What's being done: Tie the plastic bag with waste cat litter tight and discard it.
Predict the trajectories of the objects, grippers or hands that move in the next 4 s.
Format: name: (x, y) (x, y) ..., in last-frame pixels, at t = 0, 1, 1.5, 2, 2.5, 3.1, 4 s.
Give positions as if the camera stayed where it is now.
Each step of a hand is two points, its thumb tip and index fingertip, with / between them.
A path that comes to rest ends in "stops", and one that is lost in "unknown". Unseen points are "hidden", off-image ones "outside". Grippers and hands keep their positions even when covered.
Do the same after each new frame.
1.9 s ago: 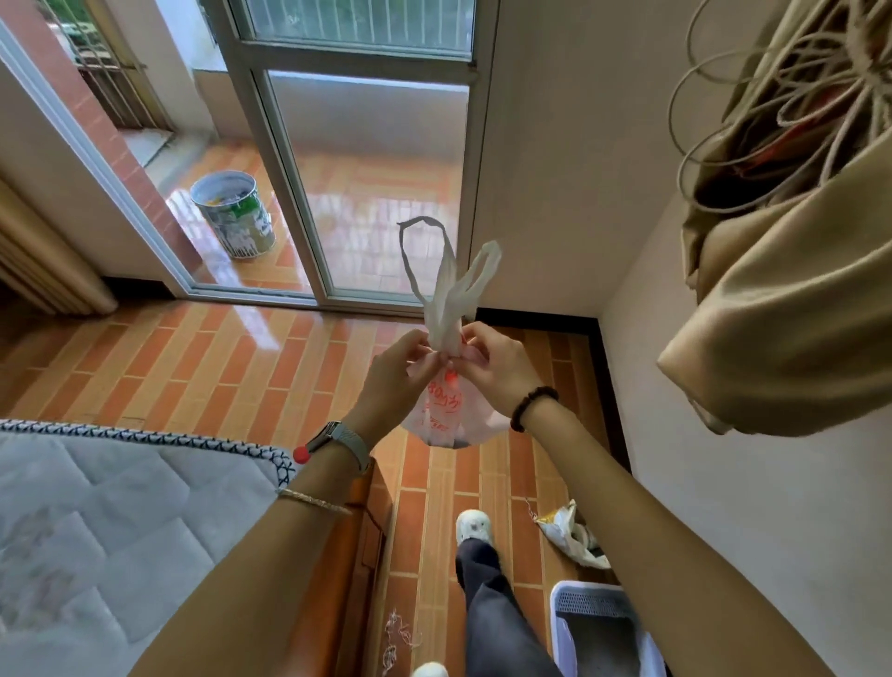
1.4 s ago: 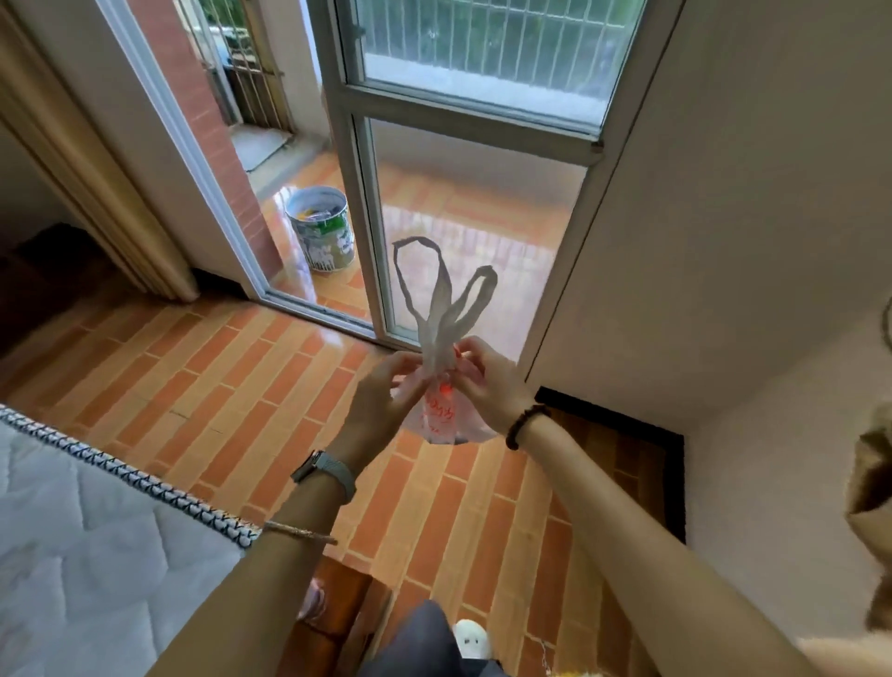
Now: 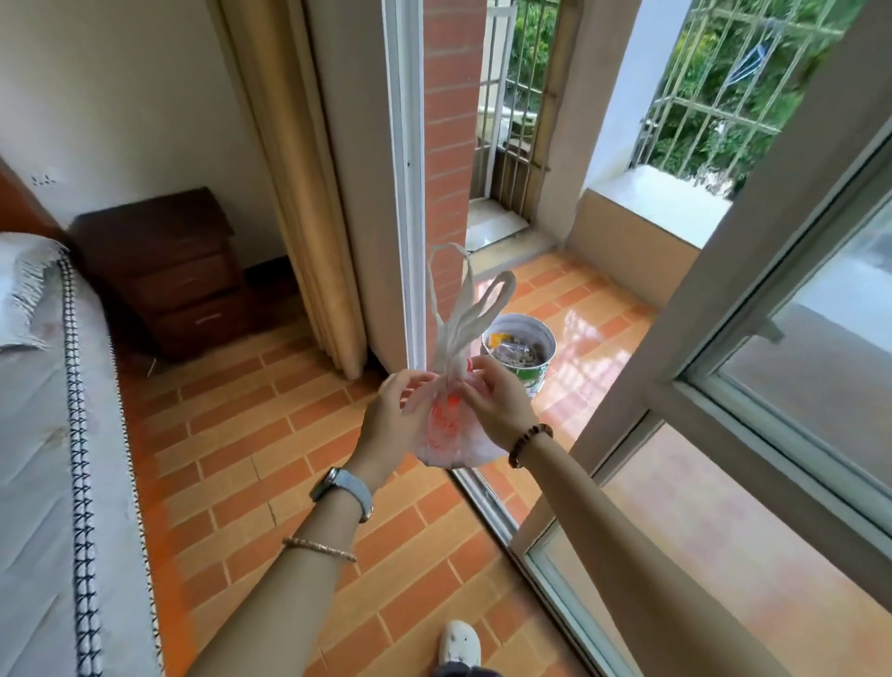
white plastic bag with red print: (453, 412) (501, 260) (538, 257) (541, 284) (518, 346) (509, 352) (503, 354)
left hand: (438, 382)/(438, 382) (483, 222)/(485, 222) (524, 222)/(527, 219) (532, 253)/(535, 252) (508, 322)/(512, 321) (506, 326)/(509, 321) (490, 258)/(497, 256)
right hand: (452, 382)/(460, 375) (509, 212)/(513, 214) (552, 211)/(554, 212) (555, 250)/(558, 251) (527, 321)/(529, 320) (527, 326)/(536, 328) (541, 288)/(540, 281)

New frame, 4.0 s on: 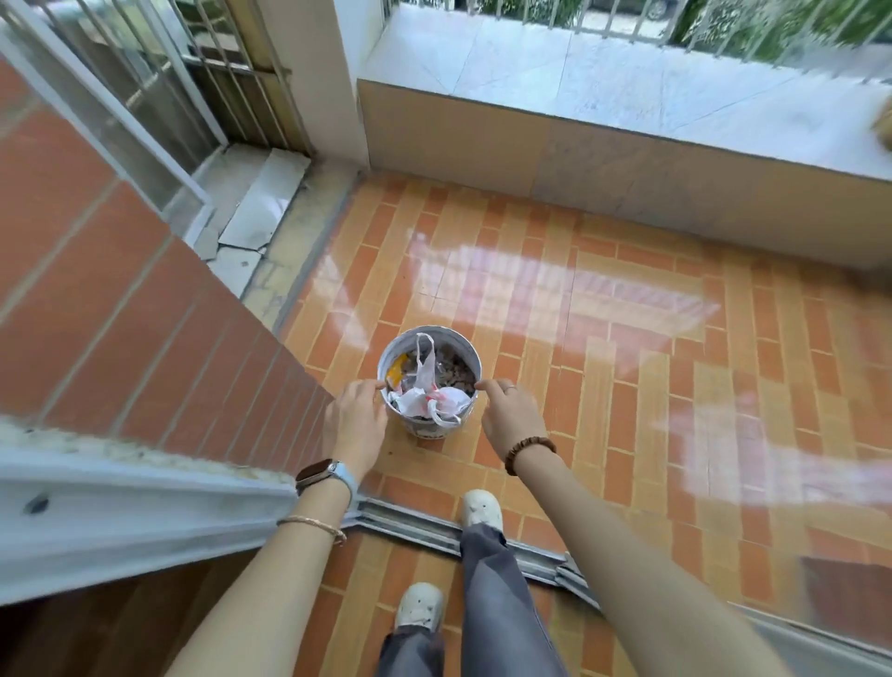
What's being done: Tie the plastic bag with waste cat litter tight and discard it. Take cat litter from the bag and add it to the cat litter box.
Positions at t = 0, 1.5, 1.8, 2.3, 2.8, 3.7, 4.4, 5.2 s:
left hand: (379, 402)/(383, 382) outside outside unknown
right hand: (496, 408)/(479, 384) outside unknown

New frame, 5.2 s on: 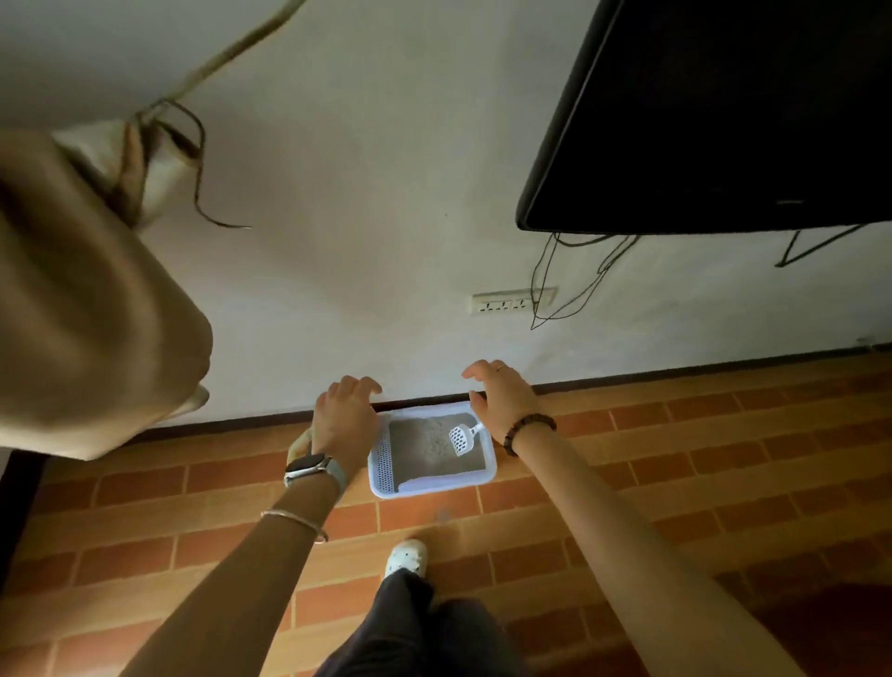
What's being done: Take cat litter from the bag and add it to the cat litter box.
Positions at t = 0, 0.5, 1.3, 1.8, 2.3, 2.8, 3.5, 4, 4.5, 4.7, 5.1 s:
left hand: (361, 413)/(375, 391) (329, 420)/(327, 403) (317, 510)/(310, 490) (326, 505)/(320, 493) (324, 501)/(323, 486) (323, 492)/(322, 485) (337, 494)/(339, 492) (347, 490)/(349, 491) (346, 492)/(348, 492) stops
right hand: (475, 388)/(467, 370) (420, 355)/(407, 343) (371, 424)/(359, 421) (351, 446)/(340, 441) (330, 457)/(319, 451) (321, 469)/(312, 449) (331, 465)/(319, 442) (336, 479)/(328, 452) (332, 479)/(330, 458) (330, 474)/(334, 460) (332, 463)/(344, 459)

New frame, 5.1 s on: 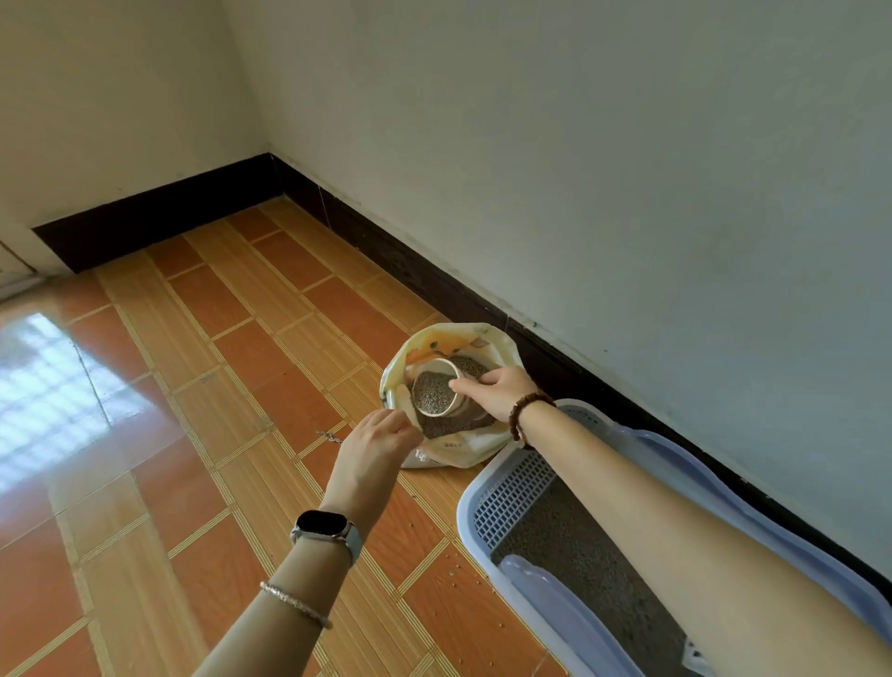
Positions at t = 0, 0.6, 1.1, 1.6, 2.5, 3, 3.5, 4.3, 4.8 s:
white paper cup: (442, 389) (469, 374) (531, 384) (619, 509) (620, 488) (615, 458) (462, 371) (455, 390) (439, 417)
left hand: (408, 461)/(420, 450) (404, 468)/(422, 448) (478, 452)/(485, 436) (511, 518)/(526, 500) (518, 503)/(528, 491) (496, 470)/(501, 444) (418, 479)/(429, 443) (404, 448)/(408, 452) (406, 458)/(414, 454)
right hand: (450, 381)/(473, 402) (481, 359)/(495, 375) (555, 377)/(553, 386) (631, 513)/(636, 520) (643, 532)/(629, 479) (622, 467)/(650, 454) (468, 370)/(493, 369) (467, 402)/(465, 358) (430, 432)/(457, 393)

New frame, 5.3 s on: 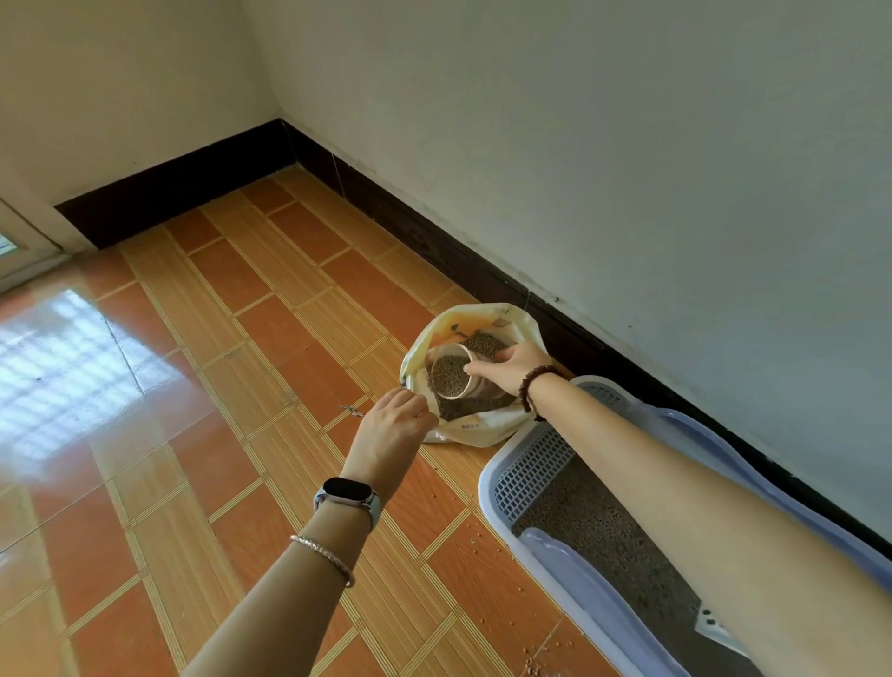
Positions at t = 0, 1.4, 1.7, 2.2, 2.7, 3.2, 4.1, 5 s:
white paper cup: (454, 373) (640, 439) (649, 496) (648, 481) (657, 468) (657, 474) (462, 361) (476, 377)
left hand: (417, 436)/(429, 435) (534, 467)/(543, 449) (536, 485)/(551, 466) (512, 497)/(533, 474) (484, 468)/(518, 427) (465, 461)/(494, 416) (437, 442)/(445, 434) (441, 436)/(443, 430)
right hand: (466, 364)/(496, 358) (664, 440)/(657, 433) (650, 500)/(670, 504) (653, 528)/(662, 475) (666, 521)/(669, 467) (655, 520)/(670, 467) (461, 390)/(476, 336) (499, 350)/(497, 355)

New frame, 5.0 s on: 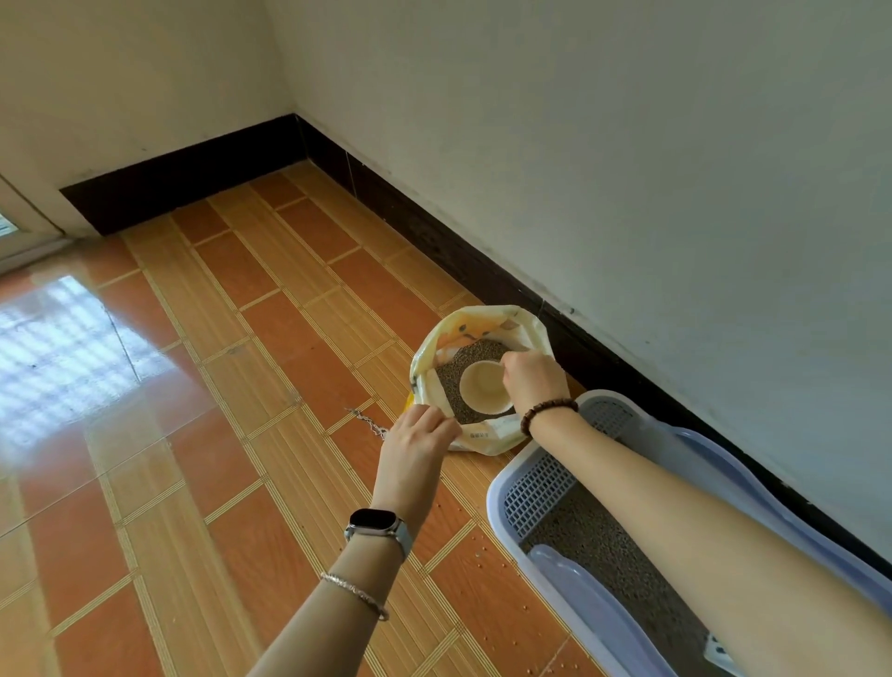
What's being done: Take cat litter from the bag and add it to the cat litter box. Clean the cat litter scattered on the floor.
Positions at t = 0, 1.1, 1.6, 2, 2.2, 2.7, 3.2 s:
left hand: (453, 446)/(455, 441) (413, 517)/(417, 494) (401, 589)/(401, 567) (452, 581)/(452, 557) (460, 621)/(454, 593) outside outside
right hand: (515, 361)/(511, 365) (524, 461)/(523, 434) (539, 547)/(533, 516) (560, 572)/(551, 541) (550, 595)/(543, 565) outside/(513, 664) outside

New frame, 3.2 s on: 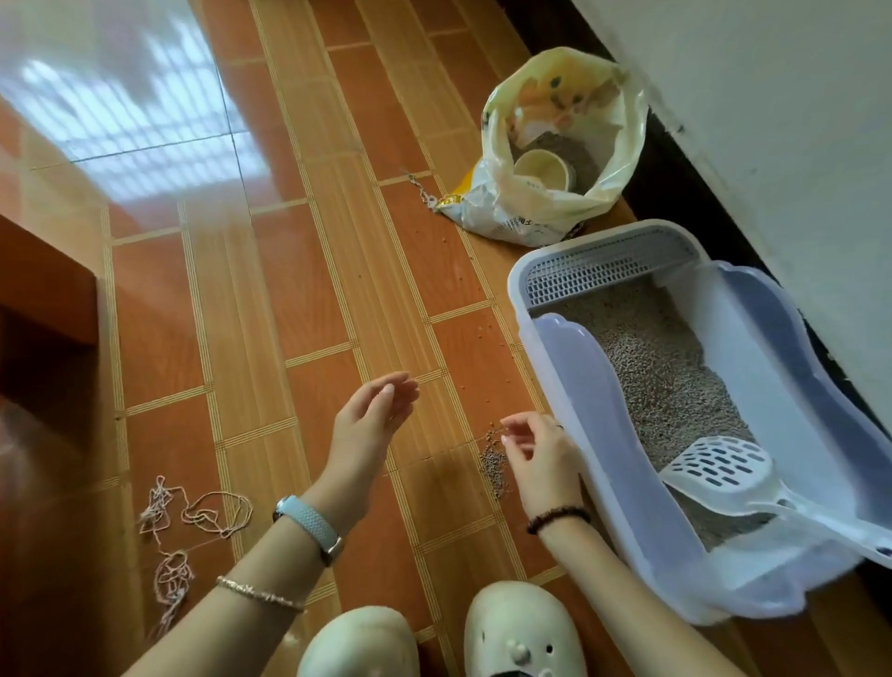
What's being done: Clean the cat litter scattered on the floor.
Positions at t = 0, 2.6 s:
left hand: (390, 392)/(409, 379) (391, 410)/(429, 400)
right hand: (506, 436)/(502, 423) (502, 391)/(495, 380)

